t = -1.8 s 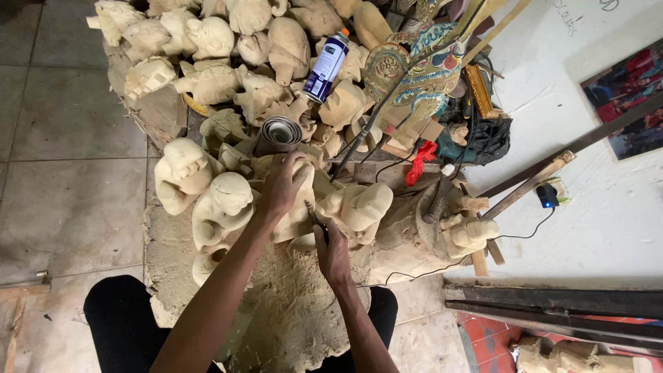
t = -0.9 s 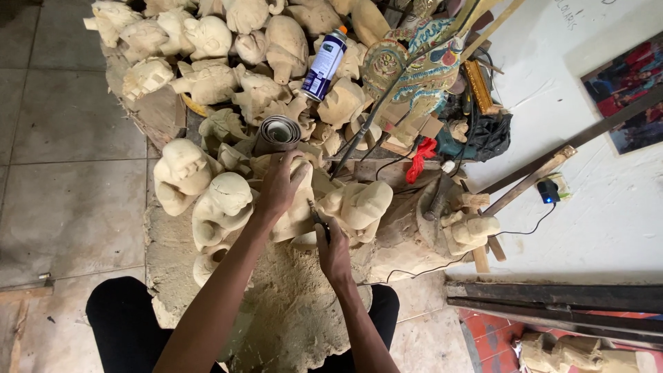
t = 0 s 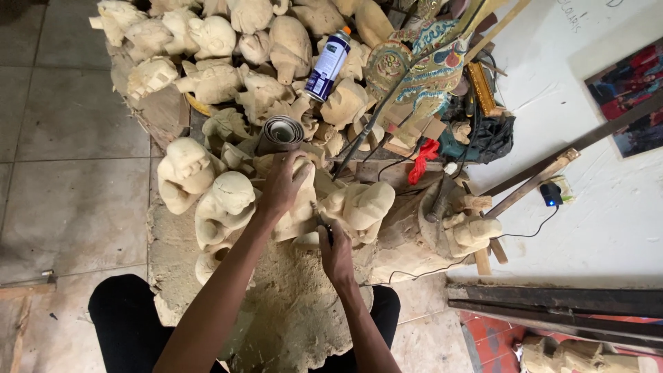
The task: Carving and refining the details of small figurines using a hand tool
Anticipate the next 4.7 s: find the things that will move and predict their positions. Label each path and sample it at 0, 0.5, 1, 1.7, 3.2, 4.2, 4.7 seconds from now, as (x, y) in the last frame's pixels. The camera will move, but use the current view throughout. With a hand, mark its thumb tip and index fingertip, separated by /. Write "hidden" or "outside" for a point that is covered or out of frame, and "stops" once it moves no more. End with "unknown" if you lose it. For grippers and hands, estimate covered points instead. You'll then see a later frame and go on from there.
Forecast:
black rotary carving tool: (325, 225) (319, 224) (310, 225) (306, 233) (316, 230) (307, 239) (313, 233)
right hand: (314, 226)/(314, 226) (313, 226)/(313, 225) (302, 228)/(301, 228) (296, 235)/(295, 231) (312, 231)/(312, 225) (303, 242)/(301, 227) (310, 237)/(309, 222)

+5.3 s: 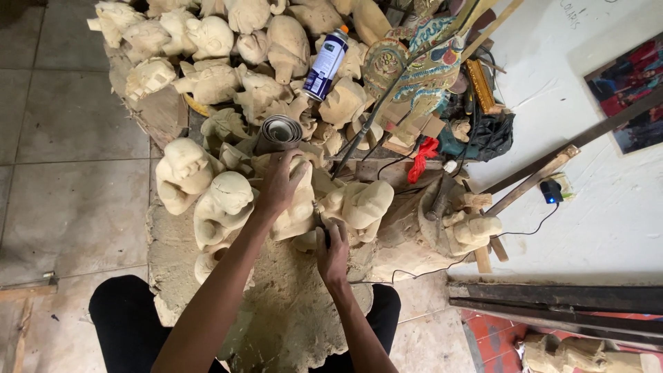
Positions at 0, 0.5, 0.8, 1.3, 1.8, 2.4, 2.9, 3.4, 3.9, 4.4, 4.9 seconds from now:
black rotary carving tool: (323, 228) (314, 233) (315, 234) (322, 228) (327, 217) (324, 215) (331, 218) (336, 213) (337, 219) (335, 221) (329, 220)
right hand: (318, 228)/(321, 220) (310, 236)/(311, 223) (309, 235)/(312, 226) (316, 235)/(322, 223) (321, 219)/(319, 204) (317, 214)/(315, 206) (321, 229)/(322, 213) (332, 223)/(334, 210) (331, 247)/(345, 198) (330, 255)/(341, 202) (332, 247)/(336, 209)

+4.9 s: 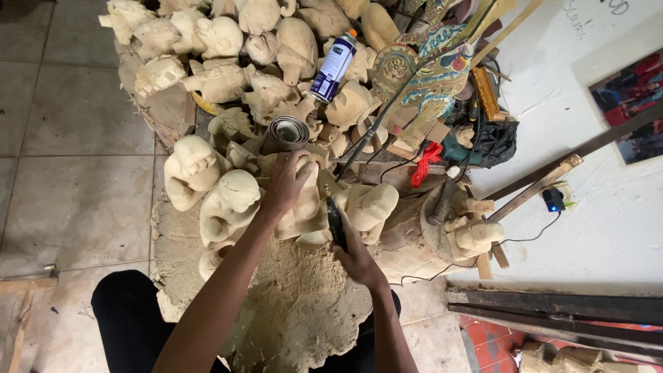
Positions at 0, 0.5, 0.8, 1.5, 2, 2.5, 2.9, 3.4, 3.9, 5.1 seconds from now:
black rotary carving tool: (335, 221) (328, 219) (326, 220) (331, 216) (327, 218) (327, 219) (325, 226) (324, 219) (337, 216) (356, 219)
left hand: (313, 162)/(309, 152) (315, 163)/(312, 153) (315, 162)/(311, 151) (314, 163)/(311, 152) (315, 164)/(310, 152) (314, 163)/(311, 152) (312, 161)/(310, 151) (314, 162)/(310, 151) (313, 160)/(311, 151) (329, 193)/(326, 173)
right hand: (337, 249)/(342, 211) (324, 230)/(326, 211) (321, 227)/(320, 209) (327, 227)/(328, 204) (324, 230)/(323, 208) (322, 228)/(319, 209) (322, 235)/(315, 215) (321, 229)/(315, 209) (329, 221)/(327, 202) (342, 240)/(354, 217)

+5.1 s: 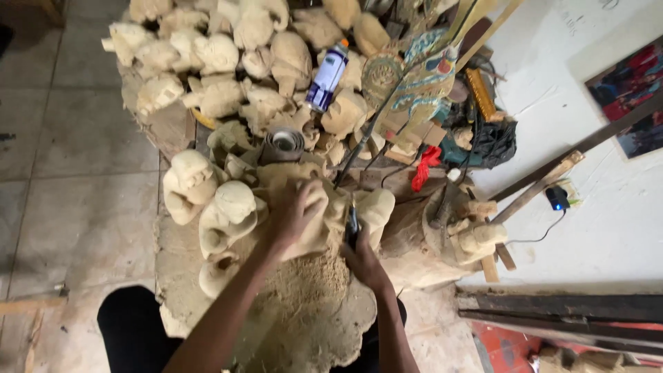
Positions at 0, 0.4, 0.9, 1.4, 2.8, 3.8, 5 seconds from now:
black rotary carving tool: (352, 226) (346, 218) (342, 214) (336, 219) (340, 244) (343, 238) (343, 238)
wooden figurine with cracked blocky head: (309, 216) (316, 229) (313, 220) (312, 218) (321, 209) (317, 200) (308, 219)
left hand: (324, 201)/(320, 181) (332, 247)/(323, 207) (320, 235)/(309, 196) (320, 231)/(314, 195) (329, 221)/(323, 181) (327, 209)/(317, 165) (284, 164)/(265, 156)
right hand: (339, 248)/(351, 224) (337, 242)/(349, 210) (339, 247)/(351, 211) (336, 246)/(345, 210) (343, 269)/(346, 243) (340, 154)/(335, 139) (317, 168)/(317, 158)

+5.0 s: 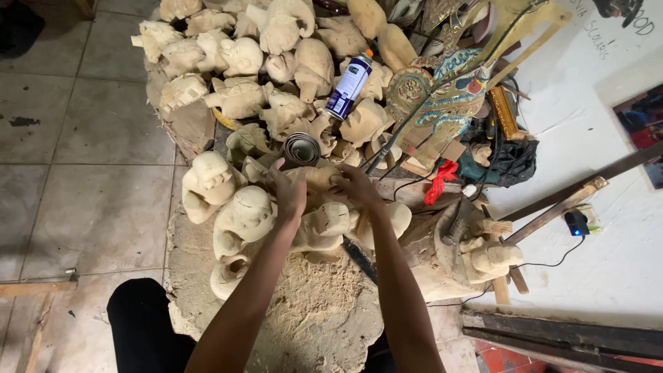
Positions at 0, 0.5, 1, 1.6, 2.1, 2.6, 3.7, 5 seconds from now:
wooden figurine with cracked blocky head: (322, 227) (322, 227) (322, 227) (322, 227) (322, 227) (323, 197) (329, 190) (329, 190)
wooden figurine with smooth rounded head: (387, 222) (387, 222) (387, 222) (387, 222) (387, 222) (387, 222) (391, 220) (336, 235)
flat jagged wood carving: (316, 179) (323, 152) (317, 135) (309, 133) (311, 138) stops
left hand: (302, 171)/(282, 161) (313, 130)/(297, 114) (316, 159)/(308, 114) (312, 165)/(299, 110) (340, 148)/(315, 95) (342, 181)/(331, 147) (371, 237)/(393, 196) (341, 249)/(330, 204)
right hand: (334, 175)/(334, 165) (342, 151)/(340, 143) (337, 137)/(335, 124) (312, 149)/(318, 120) (327, 247)/(321, 206) (323, 213)/(325, 184) (383, 233)/(409, 196) (357, 251)/(363, 210)

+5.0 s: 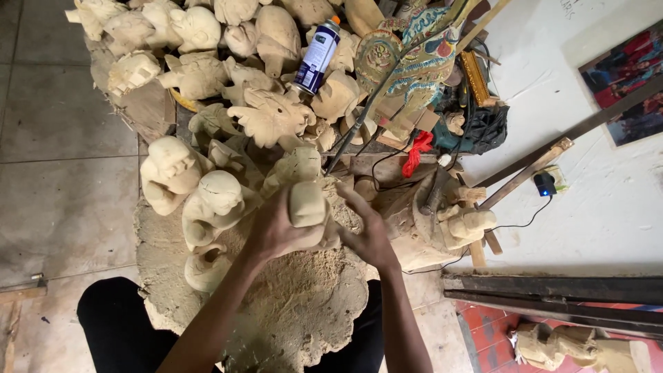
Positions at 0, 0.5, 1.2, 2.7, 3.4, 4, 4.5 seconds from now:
wooden figurine with smooth rounded head: (309, 216) (291, 207) (306, 217) (308, 230) (290, 226) stops
small piece of sandpaper: hidden (304, 246) (352, 224) (328, 257) (312, 225) (312, 220) (321, 224)
left hand: (318, 230)/(303, 184) (308, 212)/(279, 172) (313, 237)/(312, 189) (308, 247)/(315, 212) (301, 208)/(292, 196) (296, 205)/(290, 187) (292, 200)/(288, 186)
right hand: (334, 230)/(337, 188) (303, 251)/(303, 249) (349, 230)/(355, 228) (335, 228)/(326, 219) (308, 235)/(301, 218) (309, 233)/(302, 217) (317, 229)/(309, 213)

